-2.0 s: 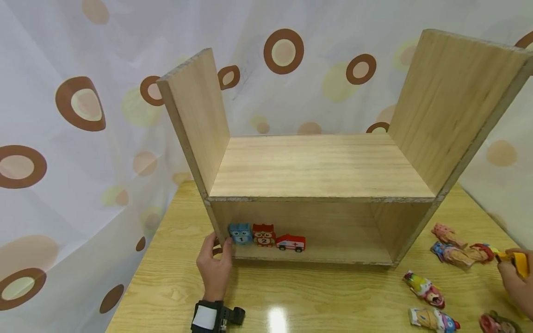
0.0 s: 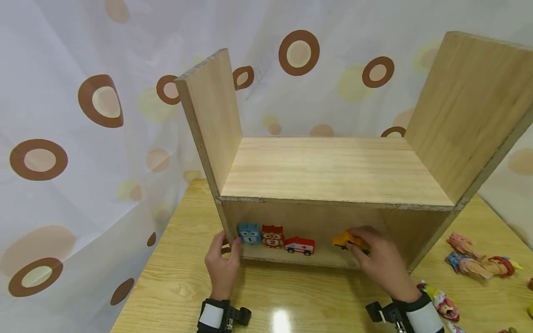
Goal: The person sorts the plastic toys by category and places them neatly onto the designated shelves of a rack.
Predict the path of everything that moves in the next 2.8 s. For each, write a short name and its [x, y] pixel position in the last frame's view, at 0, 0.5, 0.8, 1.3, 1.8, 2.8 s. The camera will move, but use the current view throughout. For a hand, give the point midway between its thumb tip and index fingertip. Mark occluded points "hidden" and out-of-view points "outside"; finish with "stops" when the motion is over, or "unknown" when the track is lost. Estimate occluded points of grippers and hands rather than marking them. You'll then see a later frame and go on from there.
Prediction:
yellow-orange toy truck: [350, 241] [335, 244] [332, 247] [330, 246] [336, 247] [336, 247]
right hand: [349, 236] [335, 239] [331, 241] [329, 240] [353, 244] unknown

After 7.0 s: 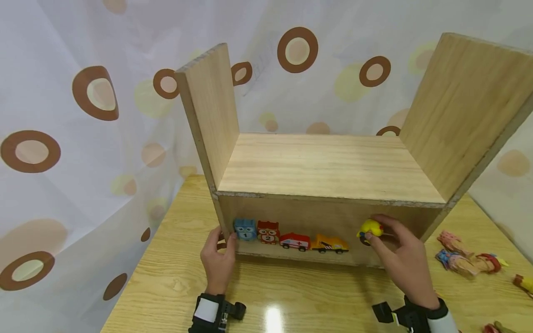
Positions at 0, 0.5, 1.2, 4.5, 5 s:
yellow toy duck: [370, 231] [365, 232] [358, 240] stops
right hand: [371, 221] [366, 222] [359, 232] unknown

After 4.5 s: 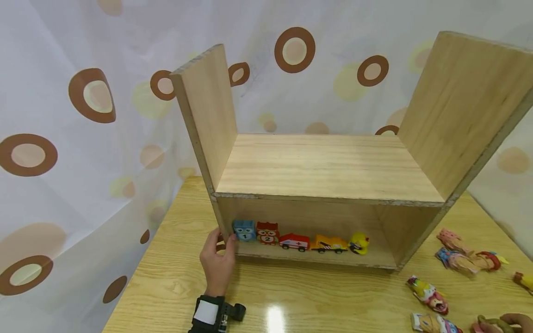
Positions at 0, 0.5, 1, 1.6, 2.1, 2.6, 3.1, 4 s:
olive green and pink toy figure: [487, 326] [489, 319] [490, 315] [438, 270] [393, 235] [386, 233] [380, 236] [380, 240]

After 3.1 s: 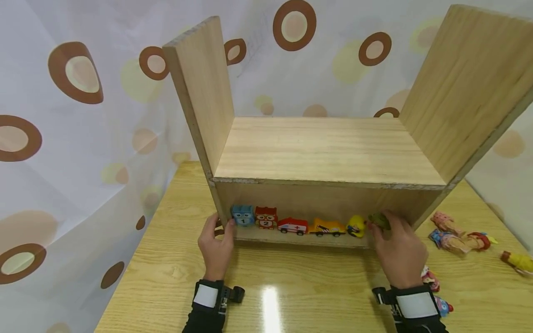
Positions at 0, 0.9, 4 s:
right hand: [379, 216] [376, 220] [446, 236]

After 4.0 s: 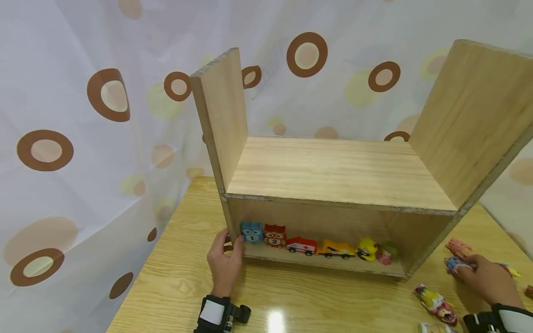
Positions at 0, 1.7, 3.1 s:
blue and pink ice cream cone figure: [457, 266] [464, 223] hidden
right hand: [463, 262] [460, 212] unknown

